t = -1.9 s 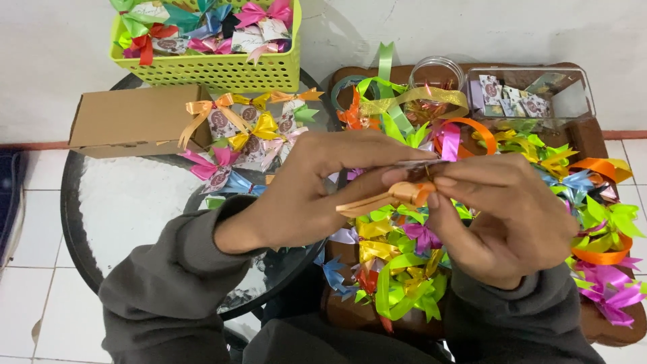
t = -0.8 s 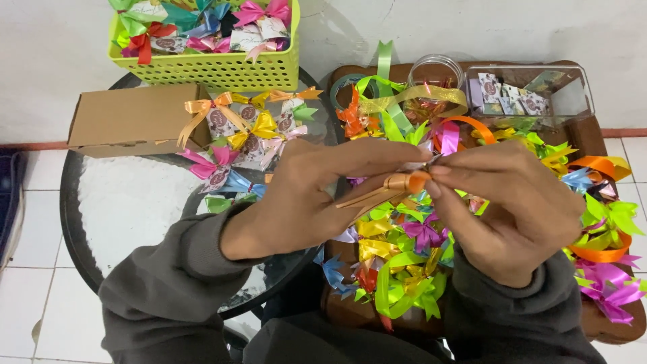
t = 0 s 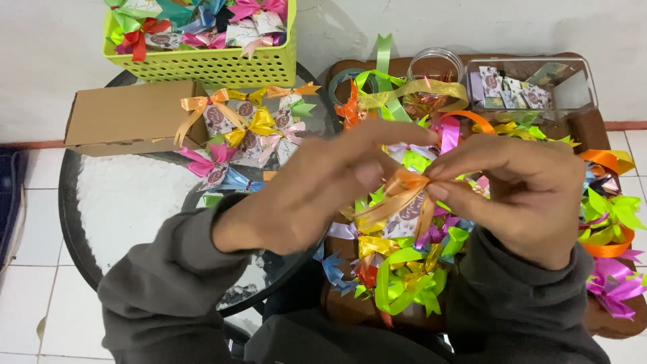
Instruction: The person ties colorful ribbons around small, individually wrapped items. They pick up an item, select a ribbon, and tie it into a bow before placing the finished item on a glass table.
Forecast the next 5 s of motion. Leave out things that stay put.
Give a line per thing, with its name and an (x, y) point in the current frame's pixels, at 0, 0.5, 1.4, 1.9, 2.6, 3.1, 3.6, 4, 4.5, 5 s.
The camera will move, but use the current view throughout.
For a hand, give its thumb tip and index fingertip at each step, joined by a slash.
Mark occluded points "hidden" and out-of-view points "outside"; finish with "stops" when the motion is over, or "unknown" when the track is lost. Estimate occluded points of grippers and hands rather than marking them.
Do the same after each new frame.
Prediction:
peach ribbon bow with printed tag: (412, 192) (399, 182) (395, 187) (406, 196) (413, 182) (416, 170) (401, 174) stops
left hand: (377, 170)/(426, 141) (401, 188)/(407, 187) (395, 172)/(403, 173) (408, 187)/(398, 191) (405, 181)/(401, 172) (414, 181)/(410, 161) (393, 176)/(395, 169) (386, 178)/(390, 175) (386, 177)/(379, 188) (394, 180)/(389, 192)
right hand: (427, 183)/(439, 172) (403, 191)/(411, 188) (400, 192)/(413, 172) (416, 182)/(435, 153) (417, 164)/(425, 153) (423, 166)/(431, 145) (408, 173)/(416, 147) (404, 171)/(404, 146) (401, 174)/(409, 146) (405, 186)/(409, 162)

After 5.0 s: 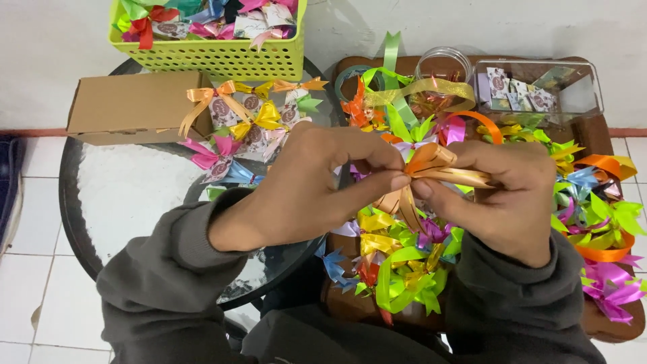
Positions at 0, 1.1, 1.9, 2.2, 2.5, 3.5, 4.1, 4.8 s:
peach ribbon bow with printed tag: (412, 176) (415, 181) (413, 191) (412, 193) (412, 190) (360, 149) (248, 96) (247, 95)
left hand: (409, 176)/(402, 189) (406, 182)/(415, 180) (402, 197)/(413, 191) (398, 199)/(408, 195) (399, 194)/(410, 191) (346, 141)/(350, 145) (230, 72)/(243, 79) (276, 65)/(273, 98)
right hand: (416, 184)/(420, 160) (422, 187)/(427, 159) (418, 201)/(422, 183) (420, 201)/(428, 185) (416, 198)/(423, 186) (453, 176)/(502, 115) (619, 184)/(595, 141) (627, 107)/(616, 94)

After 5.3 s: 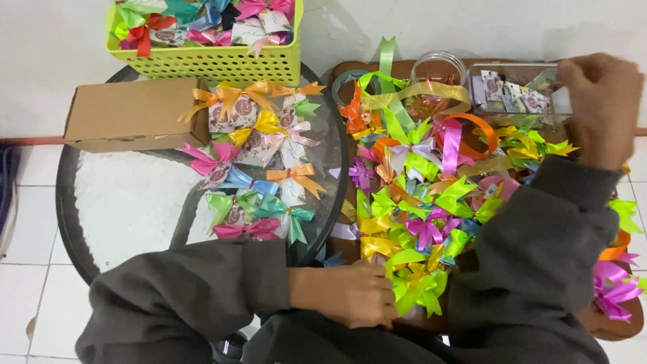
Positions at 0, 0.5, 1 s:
right hand: (563, 66)/(561, 65) (521, 99)/(535, 103) (539, 97)/(534, 91)

